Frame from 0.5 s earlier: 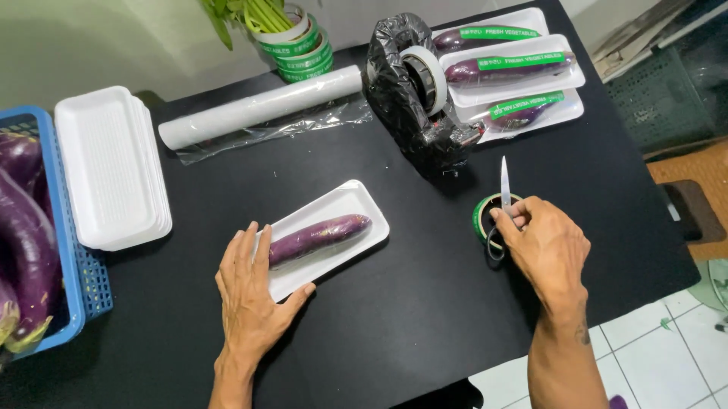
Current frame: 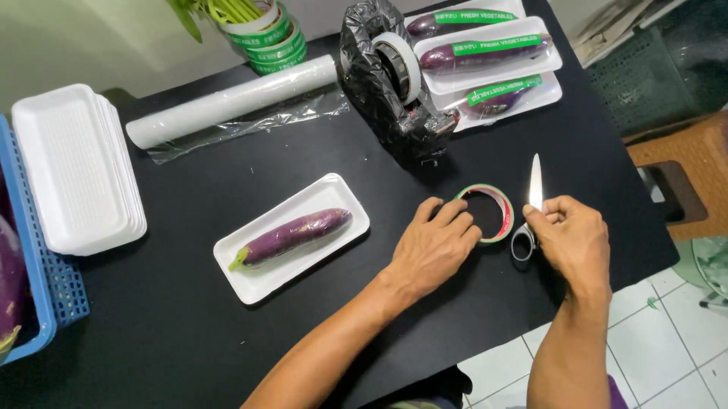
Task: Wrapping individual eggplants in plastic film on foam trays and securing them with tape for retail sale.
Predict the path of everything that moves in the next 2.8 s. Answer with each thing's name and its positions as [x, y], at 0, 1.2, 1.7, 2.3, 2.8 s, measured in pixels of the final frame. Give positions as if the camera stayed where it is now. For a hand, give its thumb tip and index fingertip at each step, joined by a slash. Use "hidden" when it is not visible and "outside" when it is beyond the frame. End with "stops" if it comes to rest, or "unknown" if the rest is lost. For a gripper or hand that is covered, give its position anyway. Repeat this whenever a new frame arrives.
green printed tape roll: [485, 214] [337, 203] [318, 211] [291, 221] [305, 207]
left hand: [464, 226]/[464, 241] [316, 237]/[330, 228] [289, 225]/[300, 209] [237, 222]/[275, 197] [273, 214]/[279, 224]
right hand: [530, 211]/[536, 222] [342, 192]/[305, 161] [337, 233]/[308, 189] [307, 248]/[304, 220] [317, 223]/[307, 184]

